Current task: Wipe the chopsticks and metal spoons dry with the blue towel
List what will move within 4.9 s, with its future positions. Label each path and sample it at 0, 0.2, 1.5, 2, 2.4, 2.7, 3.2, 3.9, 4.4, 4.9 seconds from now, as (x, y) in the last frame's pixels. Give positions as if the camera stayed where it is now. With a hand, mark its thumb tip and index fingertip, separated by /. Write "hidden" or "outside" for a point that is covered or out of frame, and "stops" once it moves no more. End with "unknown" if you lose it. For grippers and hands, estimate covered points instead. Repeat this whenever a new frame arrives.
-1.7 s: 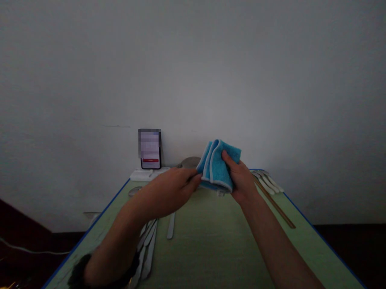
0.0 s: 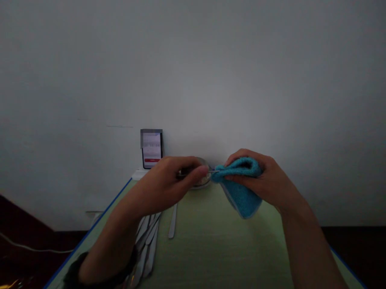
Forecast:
blue towel: (239, 188) (239, 188) (247, 192) (246, 208) (230, 217) (233, 214) (236, 203) (235, 185) (230, 157) (223, 162)
long metal spoon: (211, 171) (211, 171) (213, 173) (211, 184) (207, 191) (209, 186) (204, 181) (204, 177) (209, 167) (211, 164)
left hand: (208, 173)/(205, 181) (206, 174)/(203, 181) (207, 158)/(208, 163) (187, 138)/(206, 162) (214, 158)/(220, 165) (214, 175)/(203, 185) (192, 173)/(177, 188) (197, 184)/(182, 195) (210, 177)/(193, 196) (208, 178)/(195, 192)
right hand: (227, 177)/(226, 167) (226, 178)/(224, 166) (232, 177)/(227, 166) (226, 193)/(225, 191) (211, 202)/(215, 202) (212, 199)/(218, 201) (221, 191)/(220, 187) (226, 165)/(232, 171) (244, 143)/(237, 142) (231, 148)/(226, 147)

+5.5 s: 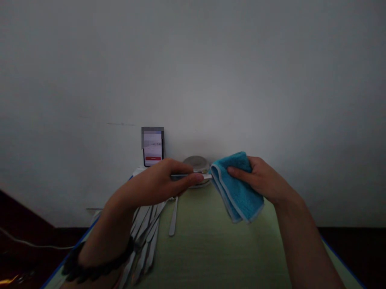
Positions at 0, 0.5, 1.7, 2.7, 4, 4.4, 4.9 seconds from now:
blue towel: (236, 188) (239, 189) (239, 209) (237, 171) (233, 208) (221, 214) (236, 181)
long metal spoon: (206, 176) (203, 176) (207, 188) (211, 169) (205, 186) (205, 179) (205, 172)
left hand: (203, 179)/(189, 192) (196, 183)/(187, 195) (206, 190)/(186, 205) (204, 178)/(194, 190) (196, 187)/(177, 200) (212, 195)/(198, 210) (193, 174)/(181, 188)
right hand: (228, 170)/(227, 173) (229, 162)/(227, 170) (224, 198)/(223, 196) (236, 152)/(234, 161) (218, 195)/(217, 194) (207, 204)/(213, 205) (226, 171)/(228, 170)

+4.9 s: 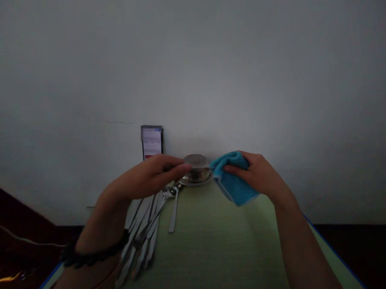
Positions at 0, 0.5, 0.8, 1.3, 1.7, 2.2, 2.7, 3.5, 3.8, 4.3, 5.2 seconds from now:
blue towel: (234, 178) (225, 161) (231, 193) (223, 201) (229, 180) (222, 161) (228, 170) (238, 199) (228, 205) (228, 196) (231, 201)
long metal spoon: (204, 169) (201, 165) (203, 172) (203, 169) (203, 165) (205, 167) (207, 169) (207, 179) (205, 184) (203, 181) (204, 181)
left hand: (192, 171)/(180, 185) (199, 172)/(193, 182) (195, 173)/(180, 183) (206, 181)/(191, 189) (196, 167)/(181, 178) (210, 177)/(205, 186) (205, 176)/(192, 190) (208, 175)/(192, 189) (210, 176)/(194, 191) (206, 169)/(196, 179) (200, 182)/(195, 188)
right hand: (224, 168)/(226, 168) (233, 145)/(227, 151) (221, 176)/(221, 179) (207, 188)/(210, 187) (221, 163)/(223, 165) (230, 146)/(226, 145) (233, 149)/(233, 160) (225, 184)/(217, 176) (213, 193)/(216, 193) (215, 187)/(219, 188) (219, 188)/(213, 183)

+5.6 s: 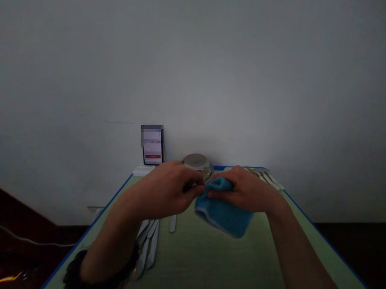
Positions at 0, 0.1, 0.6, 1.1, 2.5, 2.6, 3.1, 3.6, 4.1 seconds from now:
blue towel: (223, 210) (221, 209) (228, 166) (230, 168) (235, 155) (234, 159) (205, 202) (243, 206) (236, 203)
long metal spoon: (206, 175) (206, 173) (207, 166) (208, 162) (228, 159) (235, 158) (200, 165) (211, 181) (207, 175)
left hand: (202, 189)/(197, 197) (202, 189)/(198, 198) (207, 171)/(205, 175) (208, 167)/(206, 172) (211, 188)/(205, 202) (205, 182)/(198, 198) (196, 159)/(182, 173) (193, 175)/(187, 186) (184, 166)/(182, 173)
right hand: (209, 194)/(208, 192) (206, 195)/(205, 194) (234, 148)/(230, 154) (230, 156)/(229, 149) (244, 142)/(230, 149) (240, 143)/(231, 157) (196, 178)/(205, 188) (222, 187)/(226, 192) (219, 184)/(225, 190)

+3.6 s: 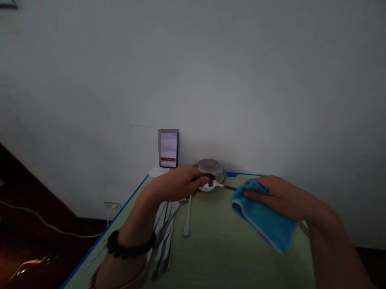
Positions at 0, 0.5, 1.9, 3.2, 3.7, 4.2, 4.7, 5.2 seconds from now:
blue towel: (264, 217) (256, 212) (231, 204) (232, 189) (230, 180) (250, 164) (238, 175) (258, 175)
long metal spoon: (229, 187) (227, 181) (226, 175) (227, 173) (239, 158) (252, 169) (219, 185) (208, 162)
left hand: (212, 180)/(205, 190) (204, 170)/(201, 177) (219, 174)/(214, 179) (223, 176)/(219, 179) (213, 159)/(211, 164) (234, 190)/(230, 201) (211, 196)/(198, 210) (194, 178)/(185, 191)
right hand: (242, 194)/(244, 200) (239, 191)/(244, 198) (227, 182)/(229, 188) (233, 178)/(229, 172) (236, 161)/(240, 178) (267, 151)/(253, 151) (247, 157)/(241, 163) (262, 158)/(259, 171)

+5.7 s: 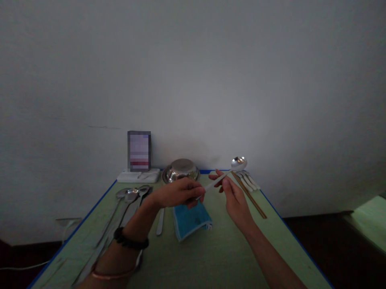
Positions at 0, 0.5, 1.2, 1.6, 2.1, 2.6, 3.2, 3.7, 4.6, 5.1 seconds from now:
blue towel: (192, 220) (192, 220) (192, 220) (192, 220) (192, 220) (192, 220) (192, 220) (188, 220) (186, 210) (199, 205)
long metal spoon: (218, 180) (240, 206) (235, 186) (236, 182) (238, 186) stops
long metal spoon: (142, 223) (142, 223) (142, 223) (142, 223) (142, 223) hidden hidden (141, 215) (171, 243) (192, 222)
left hand: (207, 190)/(201, 204) (219, 205)/(212, 212) (214, 214)/(211, 216) (214, 213)/(212, 215) (203, 195)/(203, 194) (154, 205)/(154, 196) (150, 205)/(147, 205) (152, 196)/(151, 198) (184, 225)/(187, 232) (193, 224)/(192, 238)
right hand: (225, 181)/(215, 173) (235, 187)/(235, 197) (231, 181)/(232, 177) (231, 178)/(233, 175) (211, 185)/(211, 188) (191, 211)/(189, 208) (193, 213)/(189, 211) (192, 237)/(187, 214) (195, 233)/(188, 208) (208, 199)/(204, 203)

